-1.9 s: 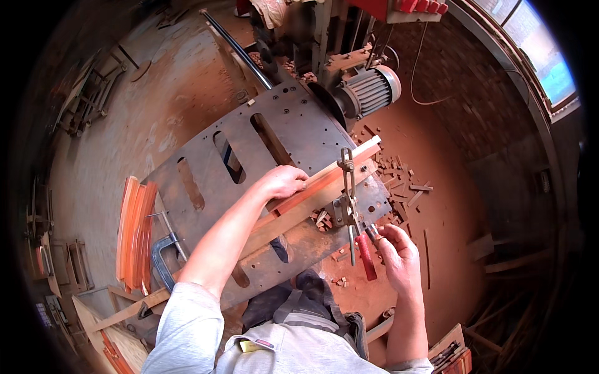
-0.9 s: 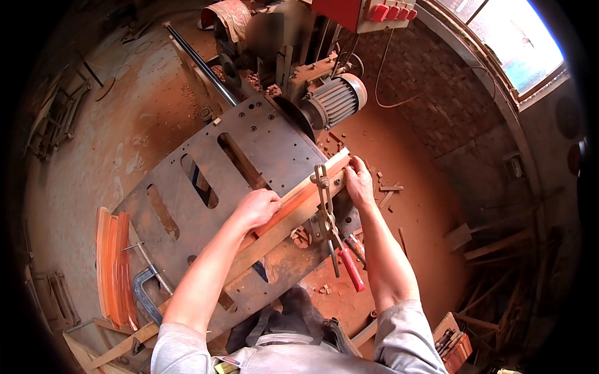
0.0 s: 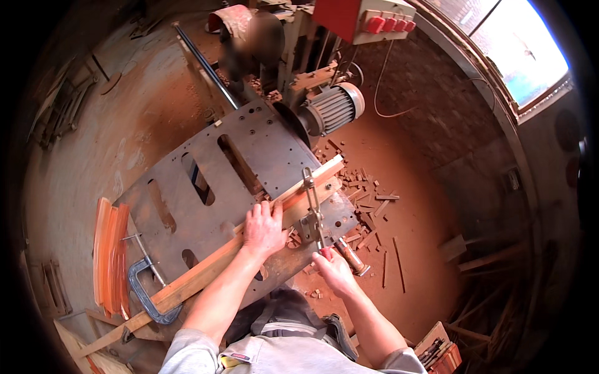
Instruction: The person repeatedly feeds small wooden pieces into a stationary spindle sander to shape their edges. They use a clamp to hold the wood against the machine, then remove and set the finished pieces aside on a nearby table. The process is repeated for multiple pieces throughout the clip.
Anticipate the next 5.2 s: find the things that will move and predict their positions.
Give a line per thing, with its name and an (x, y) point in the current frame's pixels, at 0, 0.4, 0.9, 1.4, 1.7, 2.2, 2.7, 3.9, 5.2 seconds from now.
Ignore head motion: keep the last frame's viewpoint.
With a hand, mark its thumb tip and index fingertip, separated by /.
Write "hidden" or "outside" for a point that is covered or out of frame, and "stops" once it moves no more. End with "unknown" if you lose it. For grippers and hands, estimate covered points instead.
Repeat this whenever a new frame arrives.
slotted metal sliding table: (229, 204) (233, 203) (229, 207) (226, 194) (216, 198) (207, 201) (182, 195) (130, 129) (139, 152)
red-handled toggle clamp: (315, 220) (305, 216) (299, 211) (300, 206) (303, 203) (300, 196) (271, 179) (187, 102) (197, 119)
curved reddish wood strip: (294, 197) (299, 193) (296, 195) (289, 200) (286, 200) (280, 201) (250, 180) (159, 96) (100, 239)
curved pale-edged wood strip: (290, 192) (290, 187) (284, 184) (277, 186) (275, 183) (269, 181) (243, 164) (164, 94) (93, 243)
left hand: (285, 232)/(277, 202) (280, 230)/(275, 206) (273, 222)/(271, 200) (273, 220)/(269, 197) (272, 215)/(267, 196) (271, 209)/(265, 189) (244, 198)/(237, 176) (166, 118)/(158, 106) (101, 264)/(97, 243)
right hand: (314, 255)/(316, 256) (304, 252)/(307, 251) (299, 246)/(302, 247) (298, 242)/(300, 242) (301, 238)/(300, 240) (300, 229)/(302, 231) (275, 216)/(282, 219) (187, 134)/(198, 133) (195, 144)/(202, 152)

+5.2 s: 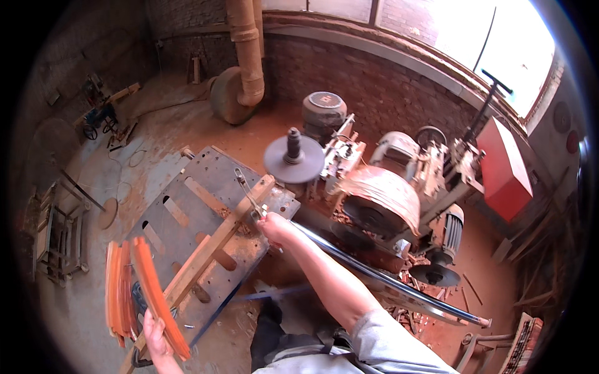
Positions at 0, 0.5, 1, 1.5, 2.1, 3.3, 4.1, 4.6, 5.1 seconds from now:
slotted metal sliding table: (201, 234) (238, 276) (303, 313) (346, 337) hidden hidden (384, 359) stops
red-handled toggle clamp: (255, 203) (322, 254) (408, 292) (454, 312) hidden hidden (488, 333) stops
curved reddish wood strip: (161, 297) outside outside outside (527, 315) hidden hidden hidden hidden
curved pale-edged wood strip: (153, 299) outside outside outside (516, 305) (523, 311) (466, 363) (451, 327) (447, 329)
left hand: (159, 318)/(156, 301) outside outside outside (514, 317)/(511, 313) (523, 318)/(519, 313) outside (451, 335)/(447, 333) (446, 336)/(445, 331)
right hand: (256, 223)/(263, 230) (336, 280)/(342, 289) (423, 312)/(424, 314) (469, 333)/(467, 332) (525, 324)/(523, 318) unknown

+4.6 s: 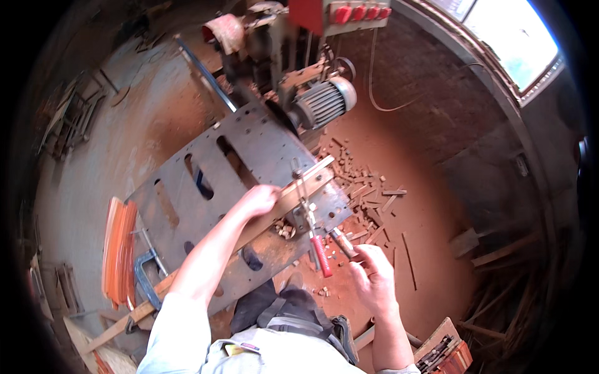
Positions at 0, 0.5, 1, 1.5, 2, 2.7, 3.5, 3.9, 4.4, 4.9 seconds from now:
curved pale-edged wood strip: hidden hidden (126, 245) (130, 241) (150, 204) (256, 182) (250, 227) (270, 182) (287, 186) (292, 182)
left hand: (279, 194)/(281, 195) (282, 201)/(288, 197) (135, 255)/(125, 248) (132, 269)/(125, 266) (140, 223)/(155, 227) (236, 187)/(256, 197) (201, 218)/(204, 206) (250, 203)/(246, 197) (269, 200)/(272, 196) (270, 202)/(272, 198)
right hand: (353, 264)/(356, 249) (349, 249)/(348, 240) (361, 223)/(358, 216) (357, 224)/(353, 218) (352, 239)/(352, 230) (342, 260)/(354, 237) (307, 259)/(299, 222) (339, 251)/(344, 234) (337, 258)/(342, 244) (339, 174)/(345, 167)

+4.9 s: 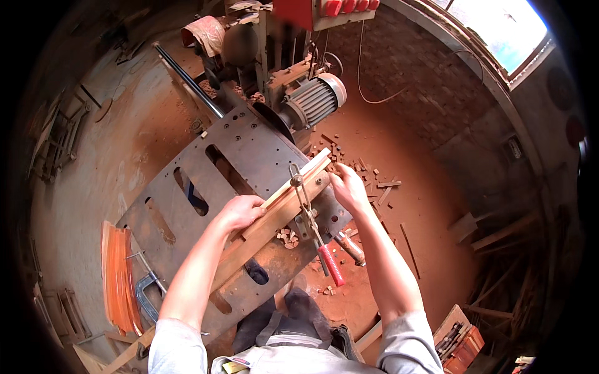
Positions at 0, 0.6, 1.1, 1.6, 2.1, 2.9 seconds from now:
slotted metal sliding table: (227, 213) (227, 213) (227, 213) (220, 210) (213, 203) (199, 182)
red-handled toggle clamp: (311, 221) (311, 221) (312, 213) (299, 210) (294, 207) (287, 198)
curved pale-edged wood strip: (288, 193) (284, 198) (285, 195) (277, 190) (269, 185) (257, 175)
curved pale-edged wood strip: (284, 188) (276, 192) (278, 193) (274, 186) (268, 184) (255, 178)
left hand: (263, 211)/(264, 206) (283, 236)/(269, 206) (284, 232)/(272, 204) (274, 229)/(265, 203) (266, 223)/(259, 199) (259, 212)/(251, 191)
right hand: (332, 175)/(337, 166) (321, 177)/(333, 166) (313, 250)/(317, 256) (300, 246)/(305, 246) (294, 240)/(299, 242) (289, 229)/(291, 230)

